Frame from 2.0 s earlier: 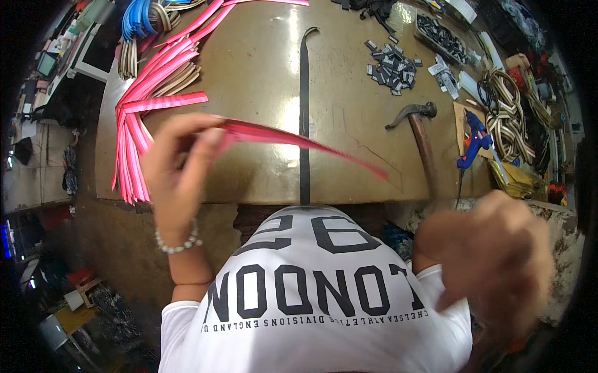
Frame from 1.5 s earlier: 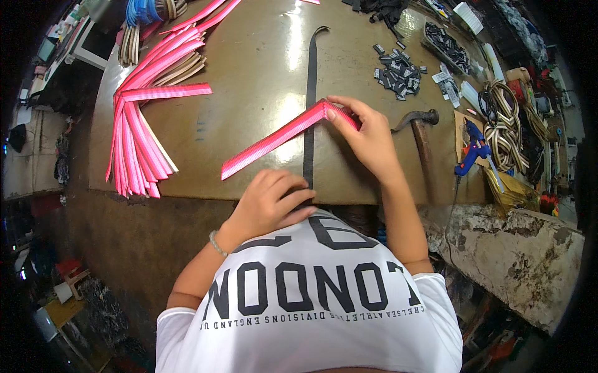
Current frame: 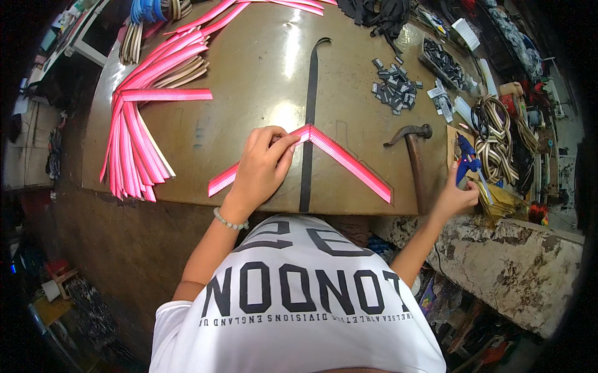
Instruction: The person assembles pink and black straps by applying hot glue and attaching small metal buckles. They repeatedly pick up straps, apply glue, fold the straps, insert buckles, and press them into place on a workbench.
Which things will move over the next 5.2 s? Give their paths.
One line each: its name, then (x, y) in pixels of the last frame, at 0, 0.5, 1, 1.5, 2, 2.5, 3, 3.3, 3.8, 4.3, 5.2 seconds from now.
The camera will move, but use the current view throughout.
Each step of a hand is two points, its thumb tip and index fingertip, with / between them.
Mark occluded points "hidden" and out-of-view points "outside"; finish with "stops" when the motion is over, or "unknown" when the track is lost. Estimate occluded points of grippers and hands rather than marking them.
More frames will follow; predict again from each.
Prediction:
pink V-shaped strap: (308, 131) (309, 131) (309, 131) (308, 132) (308, 131) (310, 141) (309, 151) (308, 152) stops
black webbing strip: (309, 121) (309, 121) (309, 121) (309, 121) (309, 121) (311, 131) (309, 139) (309, 137) (310, 129) (309, 125) (309, 117)
blue hot glue gun: (467, 159) (367, 129) (354, 132) (471, 161) (469, 173) stops
claw hammer with wooden handle: (415, 159) (415, 159) (415, 159) (415, 159) (415, 159) (415, 159) (415, 159) (415, 159) (415, 159) (415, 159) (402, 158)
small black and grey tag: hidden hidden hidden hidden (384, 95) (385, 112) (312, 159) stops
left hand: (290, 149)/(295, 139) (291, 149)/(296, 138) (292, 149)/(295, 138) (291, 148)/(295, 138) (292, 148)/(295, 136) (291, 158)/(295, 148) (287, 191)/(296, 178) (296, 179)/(301, 164) (303, 159)/(295, 148) (305, 159)/(307, 145) (278, 162)/(277, 149)
right hand: (454, 162)/(467, 182) (361, 140)/(377, 120) (346, 142)/(364, 123) (469, 156)/(466, 163) (385, 95)/(392, 91) (389, 112)/(388, 106) (318, 159)/(319, 149) (316, 156)/(315, 149) (317, 161)/(310, 143) (321, 120)/(323, 116) (386, 173)/(385, 181)

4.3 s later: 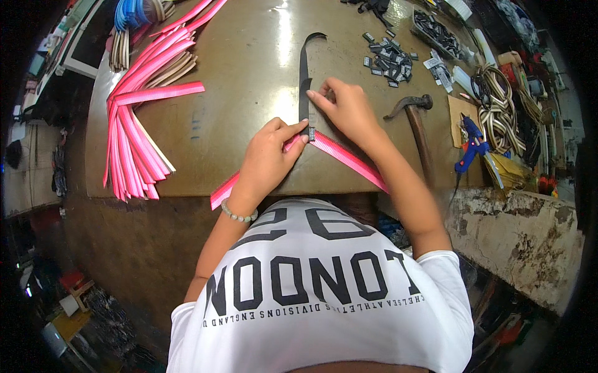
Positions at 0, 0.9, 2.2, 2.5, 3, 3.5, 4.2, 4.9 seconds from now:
black webbing strip: (304, 105) (303, 97) (321, 91) (326, 81) (309, 137) (308, 145) (314, 138) (314, 138)
blue hot glue gun: (475, 143) (475, 143) (475, 143) (475, 143) (475, 143) (475, 143) (396, 120) (356, 124)
claw hammer with wooden handle: (418, 131) (403, 130) (425, 122) stops
left hand: (304, 140)/(305, 125) (276, 146)/(274, 133) (307, 119)/(297, 114) (312, 134)/(306, 132) (296, 126)/(294, 118) (298, 130)/(308, 122) (291, 143)/(299, 132) unknown
right hand: (317, 100)/(319, 96) (389, 147)/(389, 156) (305, 126)/(302, 139) (310, 98)/(306, 102) (317, 131)/(308, 112) (324, 210)/(308, 198) (388, 135)/(401, 115) (346, 135)/(363, 117)

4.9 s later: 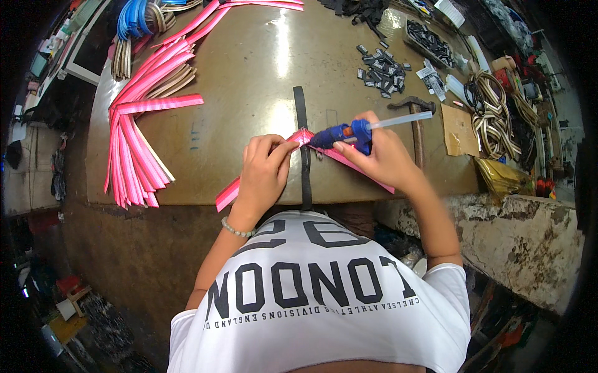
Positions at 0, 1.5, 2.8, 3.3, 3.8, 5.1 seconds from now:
blue hot glue gun: (348, 135) (469, 152) stops
white printed labels: (431, 79) (332, 140) (220, 128) (253, 147) (289, 168) (270, 153)
small white printed label: hidden hidden (299, 180) (306, 160) (303, 168) (303, 150)
right hand: (339, 146)/(356, 128) (332, 153)/(332, 150) (315, 194)/(318, 187) (310, 173)/(311, 165) (309, 173)/(306, 161) (309, 153)/(302, 149)

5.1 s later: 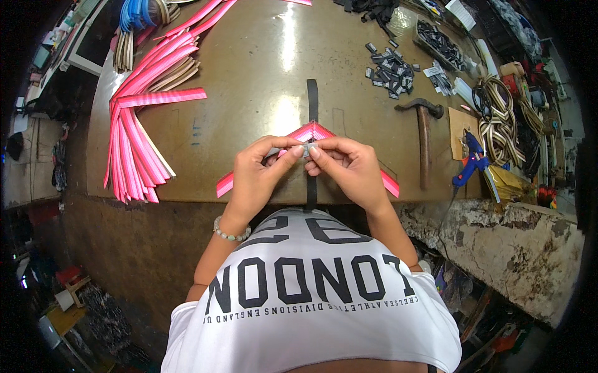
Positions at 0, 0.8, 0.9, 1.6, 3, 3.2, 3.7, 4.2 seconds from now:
black webbing strip: (313, 140) (313, 140) (313, 140) (310, 153) (329, 120) (326, 118) (314, 93) (313, 92)
claw hammer with wooden handle: (424, 135) (424, 135) (424, 135) (424, 135) (424, 135) (424, 135) (426, 130) (347, 137)
white printed labels: (274, 152) (288, 139) (288, 139) hidden hidden hidden hidden hidden
small white printed label: (307, 149) (309, 131) (309, 131) (311, 130) (308, 132) stops
left hand: (297, 150)/(296, 144) (303, 134)/(293, 133) (303, 133)/(293, 132) (303, 135)/(298, 131) (308, 135)/(301, 130) (310, 134)/(301, 130) (312, 137)/(314, 122) (278, 128)/(285, 106)
right hand: (314, 152)/(306, 148) (312, 129)/(319, 133) (312, 129)/(320, 133) (310, 171)/(321, 152) (327, 119)/(316, 113) (323, 115)/(313, 110) (415, 118)/(433, 109) (342, 156)/(356, 144)

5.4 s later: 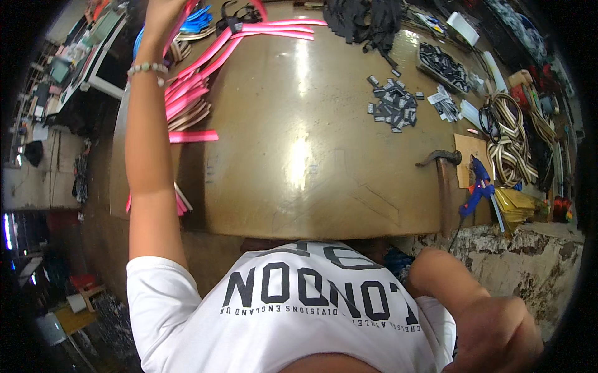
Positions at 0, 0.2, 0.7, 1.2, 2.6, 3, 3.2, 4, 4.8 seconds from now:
pink V-shaped strap: (190, 5) (233, 7) (223, 19) stops
black webbing strip: (256, 20) (250, 10) (238, 7) hidden hidden hidden hidden hidden hidden
blue hot glue gun: (482, 184) (482, 184) (482, 184) (482, 184) (490, 171) (364, 159) (354, 158) (482, 146) (474, 179)
black webbing strip: hidden hidden hidden (320, 107) (311, 154) stops
pink V-shaped strap: (137, 138) (137, 138) (137, 138) (137, 138) (137, 138) (137, 138) (137, 138) (137, 138) (223, 147)
left hand: outside (236, 9)/(231, 1) (345, 42)/(335, 39) (284, 143)/(285, 149) (307, 224)/(309, 201) (309, 225)/(309, 202) (311, 226)/(310, 202) (243, 183)/(237, 170) (198, 164)/(195, 152)

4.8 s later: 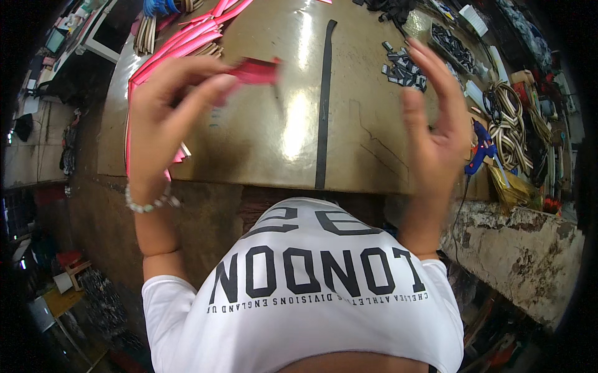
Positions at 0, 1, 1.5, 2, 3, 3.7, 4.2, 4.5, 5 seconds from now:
blue hot glue gun: (482, 145) (482, 145) (484, 143) (378, 96) (488, 137) (487, 154) stops
pink V-shaped strap: (245, 73) (322, 112) (325, 111) (324, 112) (324, 113) (324, 112) (326, 110) (326, 110) (322, 124)
small black and grey tag: hidden hidden hidden hidden hidden (387, 86) (360, 104) (327, 113) (311, 119)
left hand: (214, 87)/(212, 76) (317, 116)/(308, 112) (318, 117)/(315, 109) (314, 116)/(312, 112) (314, 115)/(311, 111) (310, 113)/(309, 109) (306, 106)/(304, 100) (320, 117)/(315, 118) (307, 119)/(300, 123)
right hand: (399, 85)/(412, 56) (332, 121)/(332, 113) (470, 142)/(480, 157) (375, 109)/(392, 99) (483, 129)/(479, 138) (388, 90)/(392, 87) (357, 109)/(362, 109) (332, 125)/(329, 114) (341, 137)/(343, 127)

